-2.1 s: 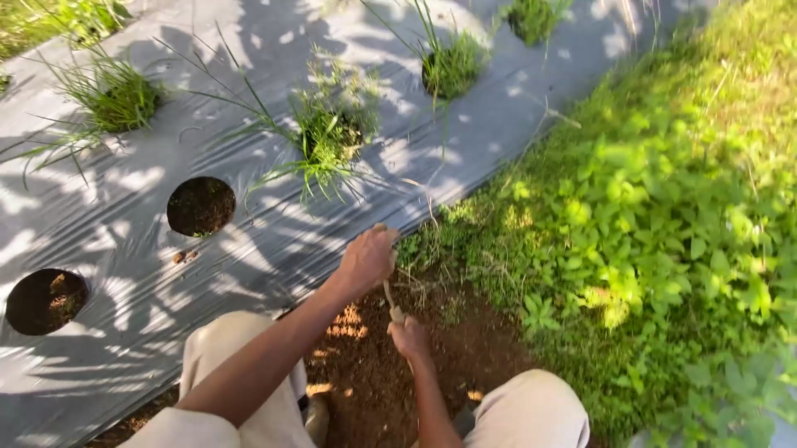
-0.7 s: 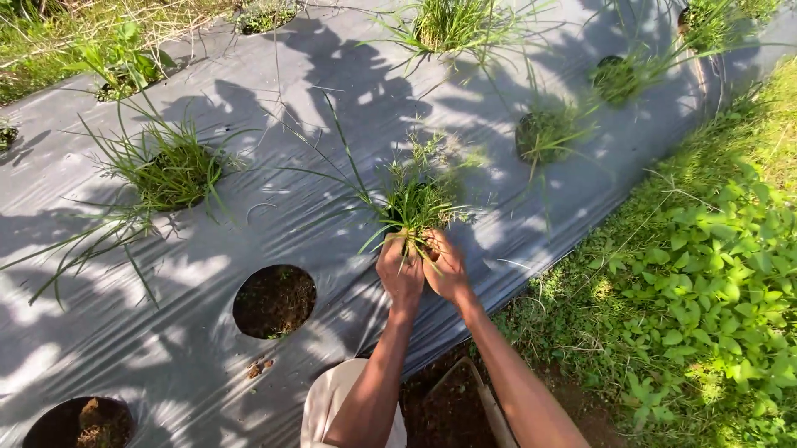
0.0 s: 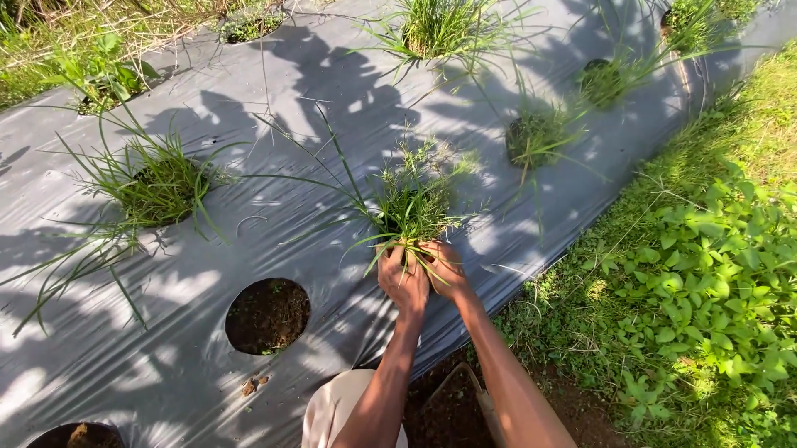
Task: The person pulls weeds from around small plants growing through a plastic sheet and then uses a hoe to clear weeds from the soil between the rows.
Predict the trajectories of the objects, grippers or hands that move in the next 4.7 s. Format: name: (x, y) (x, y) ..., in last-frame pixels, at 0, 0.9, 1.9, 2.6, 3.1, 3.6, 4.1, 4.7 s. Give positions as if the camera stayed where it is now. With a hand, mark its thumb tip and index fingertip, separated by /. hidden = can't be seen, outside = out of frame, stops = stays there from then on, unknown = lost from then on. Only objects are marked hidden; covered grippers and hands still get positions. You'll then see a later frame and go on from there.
small thin weed sprig: hidden (443, 225) (454, 225) (505, 286) (511, 358) hidden hidden hidden
long-bladed grass clump: (401, 233) (403, 225) (405, 232) (426, 252) (416, 252) (407, 239) (396, 232) (409, 221)
left hand: (409, 246)/(409, 240) (418, 240)/(398, 220) (415, 233)/(408, 225) (412, 242)/(414, 239) (398, 273)/(394, 247) (401, 251)/(398, 247) (399, 245)/(392, 248) (391, 240)/(362, 220)
right hand: (413, 251)/(411, 249) (436, 227)/(437, 237) (451, 234)/(453, 241) (513, 302)/(504, 316) (514, 379)/(520, 373) (447, 304)/(444, 289) (409, 256)/(414, 242) (425, 247)/(415, 238)

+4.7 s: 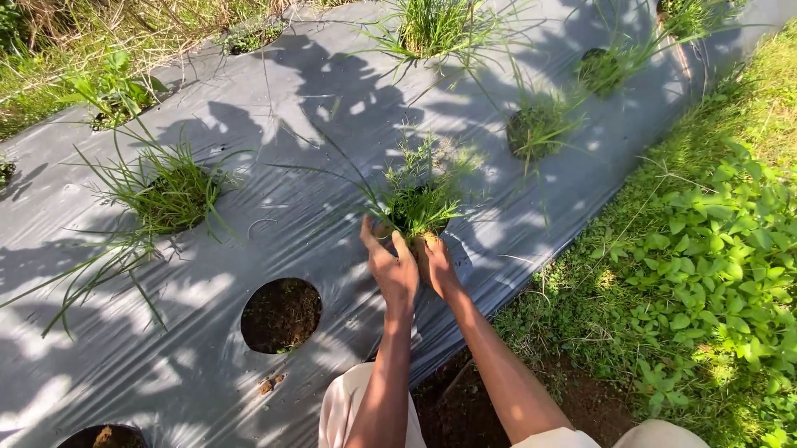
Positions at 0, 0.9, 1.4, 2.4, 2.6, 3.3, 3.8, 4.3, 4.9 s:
feathery weed clump: (430, 169) (430, 169) (430, 169) (430, 169) (430, 169) (436, 172) (441, 199) (457, 225) (526, 253)
long-bladed grass clump: (411, 217) (419, 221) (421, 218) (421, 216) (419, 217) (409, 213) (405, 214) (414, 219) (423, 238)
left hand: (394, 235)/(365, 217) (414, 238)/(412, 226) (413, 235)/(416, 229) (420, 232)/(423, 229) (409, 228)/(413, 226) (414, 238)/(408, 225) (408, 235)/(403, 230) (411, 238)/(403, 226) (468, 293)/(454, 278)
right hand: (429, 242)/(418, 235) (414, 241)/(410, 243) (428, 240)/(419, 248) (434, 241)/(421, 243) (425, 235)/(420, 237) (427, 211)/(438, 204) (439, 236)/(438, 237) (436, 250)/(434, 243) (506, 250)/(505, 285)

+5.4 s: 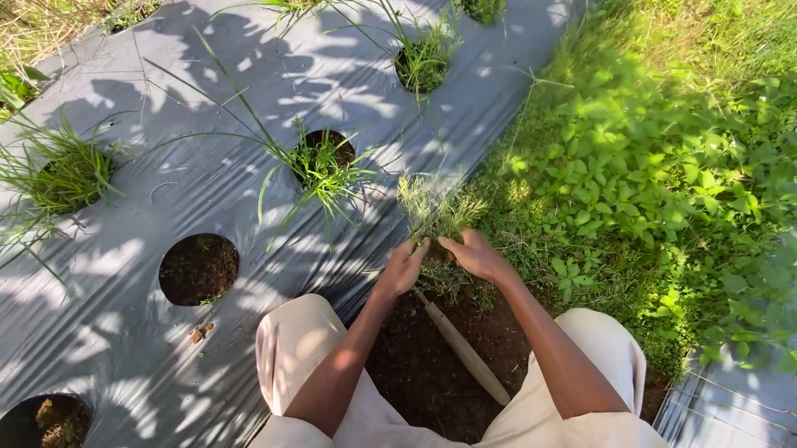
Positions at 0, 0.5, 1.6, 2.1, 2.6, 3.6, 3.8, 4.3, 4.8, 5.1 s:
feathery weed clump: (437, 217) (433, 248) (422, 276) stops
small leafy weed tuft with roots: hidden hidden hidden (327, 166) (321, 168) (326, 172) (344, 160) (397, 206) (431, 253) hidden
long-bladed grass clump: (325, 175) (325, 175) (290, 160) (286, 159) (283, 162) (287, 164) (291, 164) (291, 165) (294, 167) (273, 174)
left hand: (429, 245)/(426, 238) (431, 285)/(422, 279) (314, 189)/(292, 166) (316, 185)/(299, 169) (315, 184)/(300, 170) (297, 181)/(305, 174) (312, 186)/(314, 185) (314, 175)/(309, 172) (318, 182)/(314, 176) (300, 187)/(298, 188)
right hand: (443, 239)/(455, 240) (445, 268)/(452, 267) (328, 167)/(324, 141) (318, 172)/(315, 157) (313, 166)/(313, 162) (324, 180)/(331, 179) (345, 162)/(346, 168) (400, 209)/(406, 219) (433, 253)/(441, 254) (427, 219)/(431, 221)

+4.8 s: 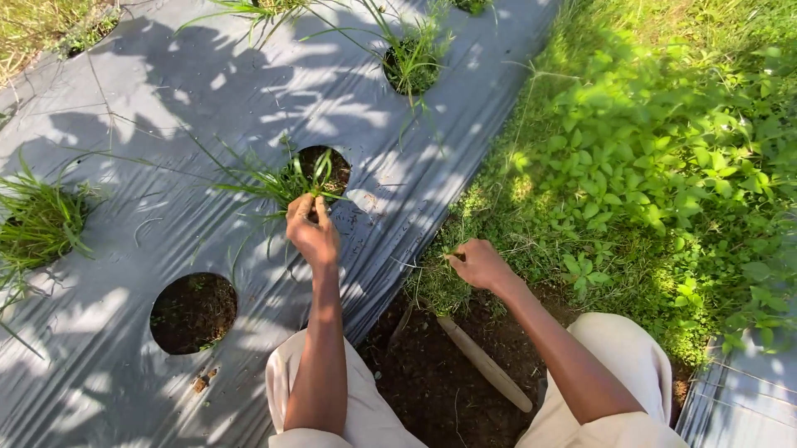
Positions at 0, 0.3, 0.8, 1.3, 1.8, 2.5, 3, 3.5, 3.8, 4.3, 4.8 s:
tiny broadleaf weed: hidden hidden (295, 179) (300, 182) (309, 169) hidden hidden hidden hidden hidden hidden
long-bladed grass clump: (291, 185) (270, 196) (268, 196) (264, 197) (270, 197) (285, 210) (280, 218) (313, 196) (326, 197) (331, 200) (331, 193)
left hand: (319, 199)/(314, 194) (300, 207)/(298, 209) (287, 207)/(295, 212) (281, 203)/(293, 212) (289, 203)/(294, 206) (317, 227)/(314, 222) (302, 239)/(300, 229) (308, 212)/(300, 203) (309, 221)/(271, 223) (302, 213)/(300, 207) (315, 220)/(303, 201)
right hand: (448, 263)/(456, 262) (441, 231)/(445, 231) (308, 184)/(305, 177) (301, 184)/(302, 181) (317, 178)/(321, 181) (447, 271)/(445, 261) (353, 238)/(352, 224) (352, 210)/(337, 206) (316, 203)/(306, 203) (367, 219)/(364, 232) (303, 205)/(323, 189)

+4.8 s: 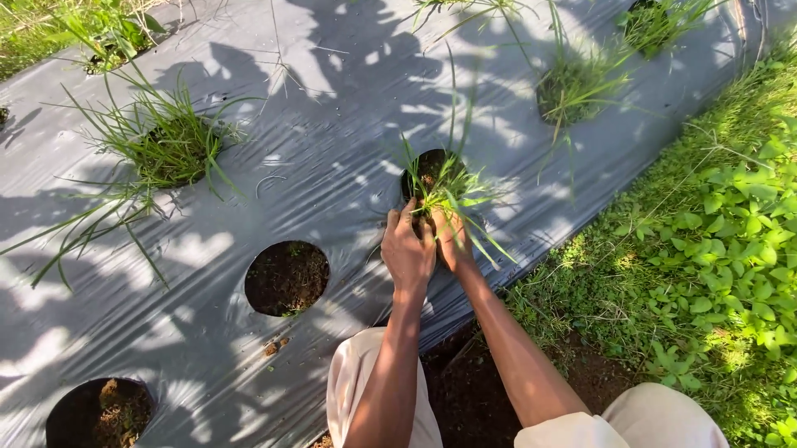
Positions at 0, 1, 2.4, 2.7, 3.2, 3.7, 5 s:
long-bladed grass clump: (441, 199) (442, 193) (450, 194) (449, 188) (430, 190) (422, 188) (431, 191)
left hand: (422, 224)/(415, 201) (430, 232)/(409, 202) (427, 206)/(424, 197) (420, 214)/(415, 205) (409, 211)/(411, 190) (435, 225)/(419, 204) (417, 199)/(412, 187)
right hand: (408, 202)/(426, 189) (432, 213)/(426, 213) (458, 195)/(455, 212) (445, 193)/(446, 205) (455, 229)/(454, 225) (437, 232)/(442, 214) (436, 205)/(437, 219)

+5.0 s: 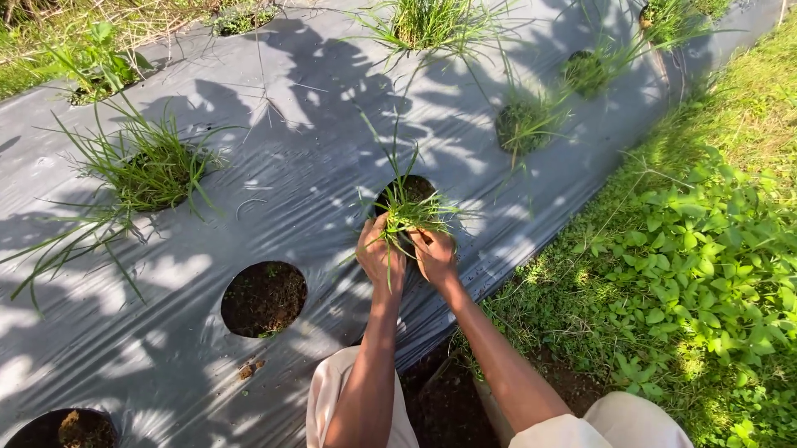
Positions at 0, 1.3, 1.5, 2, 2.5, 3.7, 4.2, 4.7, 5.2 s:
long-bladed grass clump: (408, 217) (416, 203) (437, 186) (438, 204) (434, 195) (428, 192) (438, 211) (444, 204) (447, 205)
left hand: (395, 224)/(391, 213) (404, 211)/(396, 180) (408, 214)/(394, 178) (414, 211)/(409, 192) (394, 223)/(397, 207) (397, 226)/(390, 220) (389, 224)/(387, 201) (405, 227)/(401, 216) (411, 233)/(404, 229)
right hand: (413, 230)/(414, 243) (411, 225)/(411, 221) (423, 204)/(430, 215) (428, 220)/(447, 211) (419, 202)/(427, 205) (403, 199)/(411, 191) (417, 225)/(425, 217) (424, 214)/(420, 217) (434, 215)/(424, 208)

